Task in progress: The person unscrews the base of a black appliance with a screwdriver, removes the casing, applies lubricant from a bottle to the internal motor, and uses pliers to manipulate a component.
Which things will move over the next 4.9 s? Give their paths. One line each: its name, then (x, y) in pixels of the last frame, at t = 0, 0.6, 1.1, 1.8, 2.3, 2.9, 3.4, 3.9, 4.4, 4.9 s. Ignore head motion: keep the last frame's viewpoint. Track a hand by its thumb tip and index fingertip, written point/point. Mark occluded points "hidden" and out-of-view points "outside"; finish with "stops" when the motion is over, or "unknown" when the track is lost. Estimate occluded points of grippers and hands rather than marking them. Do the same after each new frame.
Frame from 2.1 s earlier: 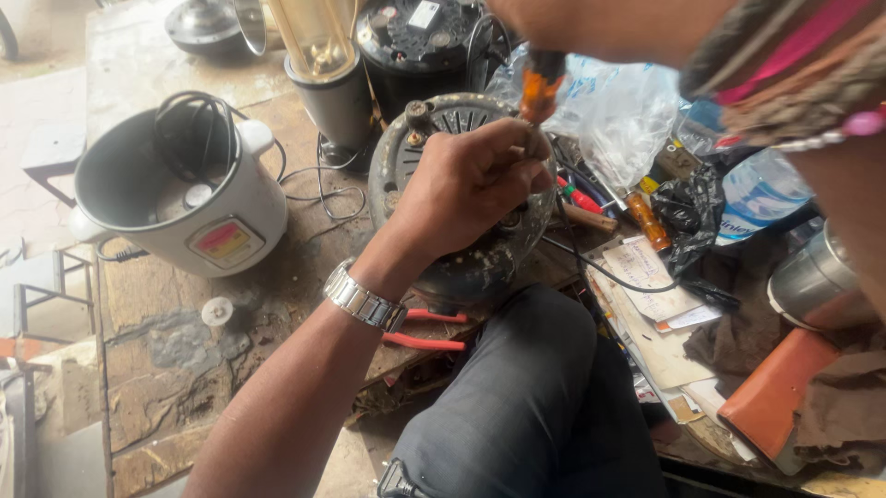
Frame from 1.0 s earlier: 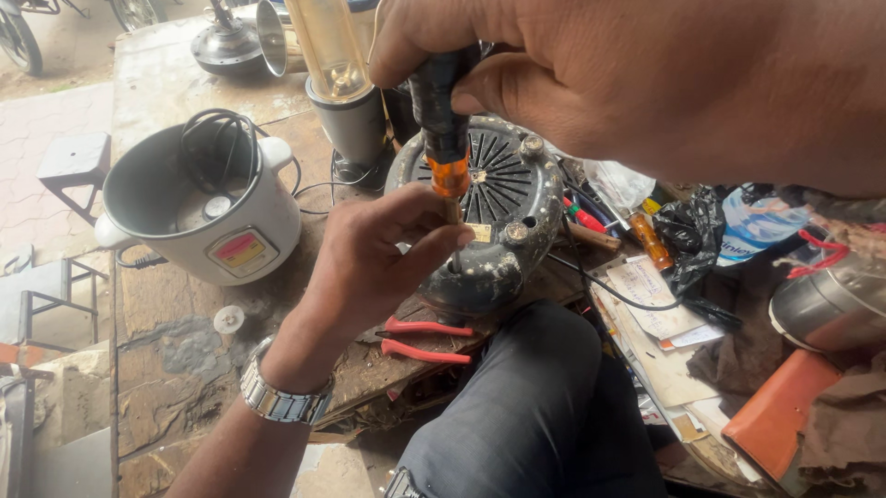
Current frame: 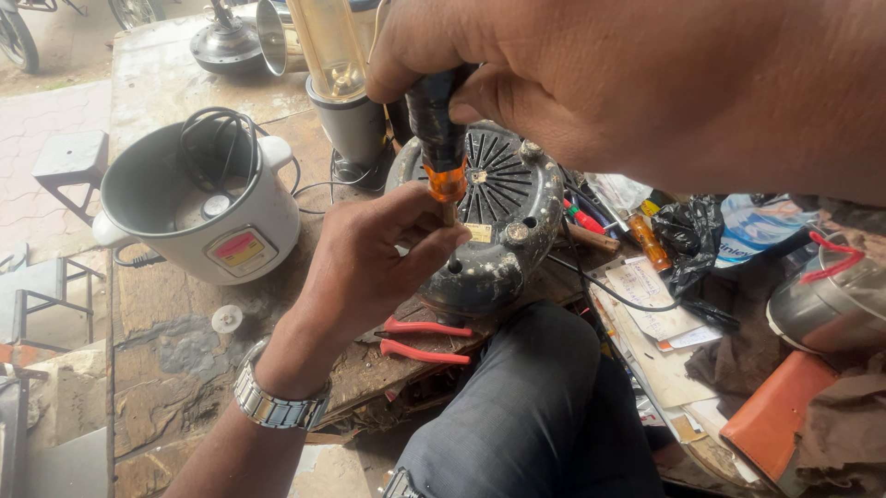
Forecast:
screwdriver with black and orange handle: (446, 178) (450, 183) (459, 140) (608, 3) (469, 140) (455, 128) (442, 148) (455, 145) (447, 138) (432, 155)
dusty black appliance with vented base: (478, 216) (478, 216) (478, 216) (474, 212) (493, 226) (497, 226) (492, 225) (491, 223) (495, 220) (485, 224)
left hand: (462, 235)/(443, 228) (463, 237)/(445, 225) (472, 210)/(453, 201) (445, 222)/(382, 178) (504, 263)/(397, 226) (501, 260)/(390, 220) (501, 258)/(389, 216) (499, 259)/(391, 218) (499, 257)/(391, 214) (491, 261)/(389, 220)
right hand: (454, 120)/(415, 104) (456, 139)/(412, 105) (488, 100)/(509, 67) (524, 84)/(542, 72) (495, 115)/outside (404, 89)/outside (447, 129)/(425, 28) (432, 112)/(404, 23) (389, 120)/outside (387, 134)/outside

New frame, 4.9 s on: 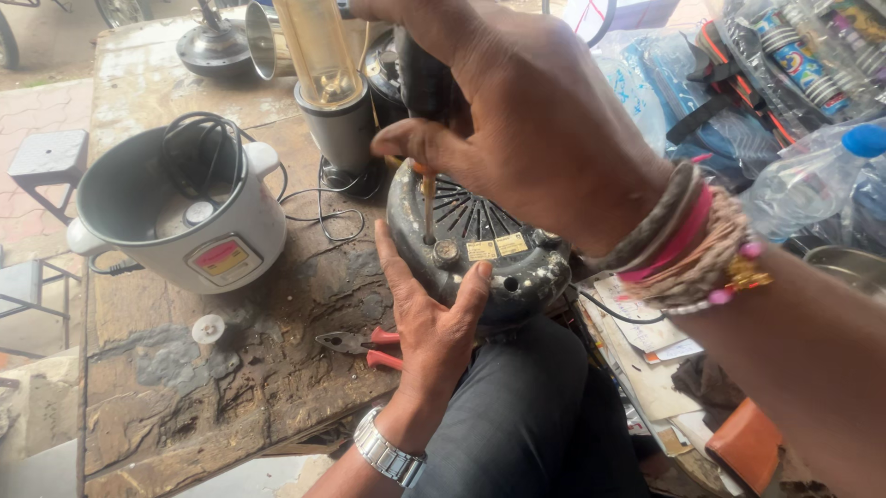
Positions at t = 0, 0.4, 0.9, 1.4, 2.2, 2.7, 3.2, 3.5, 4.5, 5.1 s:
screwdriver with black and orange handle: (425, 165) (433, 157) (431, 153) (430, 156) (423, 148) (422, 148) (417, 153) (421, 158) (419, 165) (437, 148)
right hand: (379, 142)/outside (426, 138)/(416, 3) (401, 129)/(357, 7) (406, 127)/outside (390, 116)/outside (400, 121)/(390, 22) (401, 126)/(367, 6) (395, 133)/outside (417, 137)/(411, 31) (423, 121)/(435, 37)

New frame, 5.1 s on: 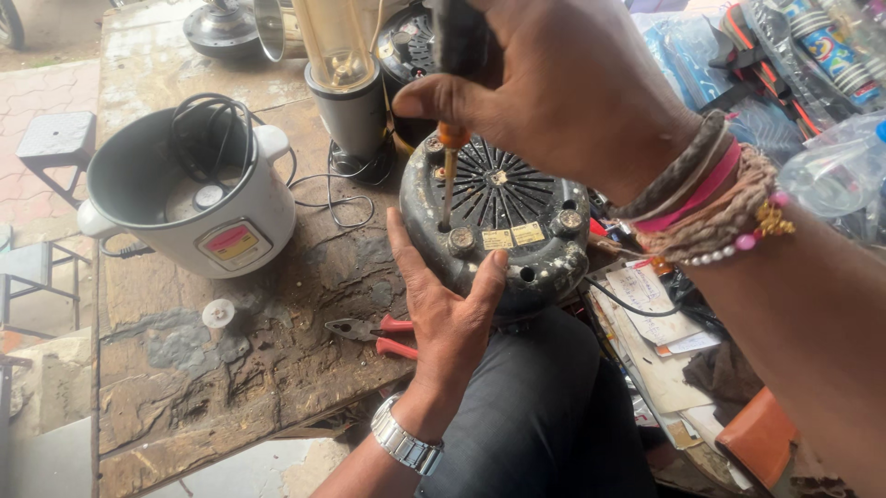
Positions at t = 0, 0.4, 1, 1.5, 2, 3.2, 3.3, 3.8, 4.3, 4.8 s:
screwdriver with black and orange handle: (451, 134) (440, 141) (457, 140) (446, 133) (448, 139) (432, 139) (435, 137) (440, 136) (449, 137) (646, 44)
dusty black appliance with vented base: (494, 221) (493, 220) (497, 219) (494, 218) (491, 222) (488, 221) (490, 223) (491, 222) (491, 221) (449, 212)
left hand: (499, 260)/(391, 214) (499, 256)/(390, 210) (503, 256)/(390, 210) (498, 256)/(385, 208) (495, 259)/(388, 213) (494, 262)/(389, 216) (495, 261)/(389, 215) (493, 260)/(386, 214) (493, 251)/(391, 219) (385, 185)/(399, 135)
right hand: (437, 105)/(452, 17) (425, 121)/(422, 40) (411, 120)/(417, 27) (436, 120)/(410, 18) (413, 116)/outside (429, 119)/(408, 5) (422, 117)/(404, 2) (433, 114)/(368, 5) (433, 90)/outside (653, 58)/(646, 38)

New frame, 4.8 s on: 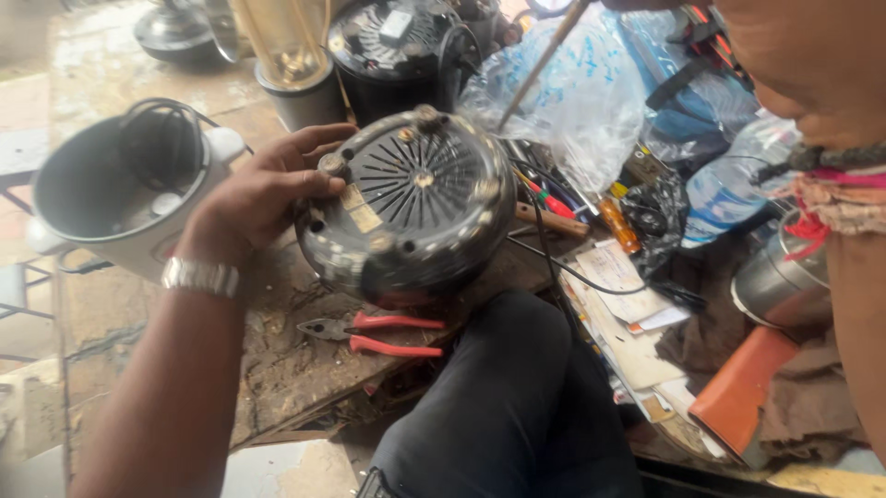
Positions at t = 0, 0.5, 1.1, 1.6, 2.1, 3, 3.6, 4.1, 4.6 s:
screwdriver with black and orange handle: (565, 25) (517, 93) (471, 136) (469, 135) (479, 131) (489, 173) (494, 200) (496, 125) (477, 127)
dusty black appliance with vented base: (408, 208) (384, 218) stops
left hand: (337, 184)/(351, 132) (454, 192)/(453, 149) (481, 210)/(483, 188) (480, 211)/(483, 191) (479, 213)/(485, 192) (451, 170)/(458, 143) (455, 178)/(466, 157) (488, 206)/(491, 190) (483, 205)/(483, 187)
right hand: (572, 38)/(566, 19) (507, 33)/(513, 37) (458, 110)/(488, 38) (457, 110)/(475, 38) (451, 118)/(484, 10) (458, 153)/(448, 60) (445, 164)/(445, 71) (482, 92)/(523, 60) (454, 96)/(510, 39)

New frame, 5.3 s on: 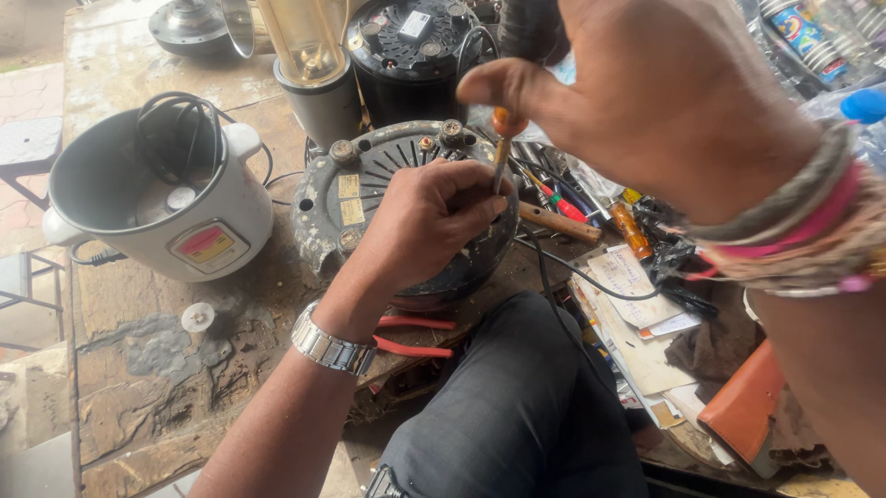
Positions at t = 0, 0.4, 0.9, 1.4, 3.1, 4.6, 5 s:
right hand: (465, 86)/(523, 3) (473, 108)/(502, 1) (487, 101)/(509, 47) (493, 85)/(524, 12) (477, 92)/outside (501, 92)/(504, 40) (473, 119)/(489, 38)

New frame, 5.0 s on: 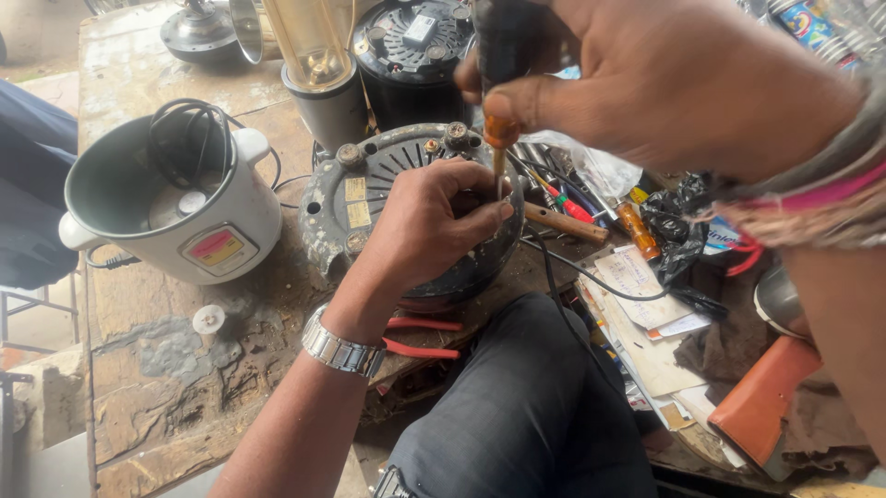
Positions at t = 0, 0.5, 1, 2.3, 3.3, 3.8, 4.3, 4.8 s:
screwdriver with black and orange handle: (500, 130) (523, 126) (527, 124) (520, 129) (523, 131) (517, 125) (535, 125) (525, 124)
right hand: (473, 119)/(489, 40) (506, 87)/(554, 66) (499, 85)/(542, 57) (476, 95)/(478, 44) (454, 100)/(483, 43) (487, 83)/(487, 34) (491, 80)/(490, 33) (497, 79)/(546, 55)

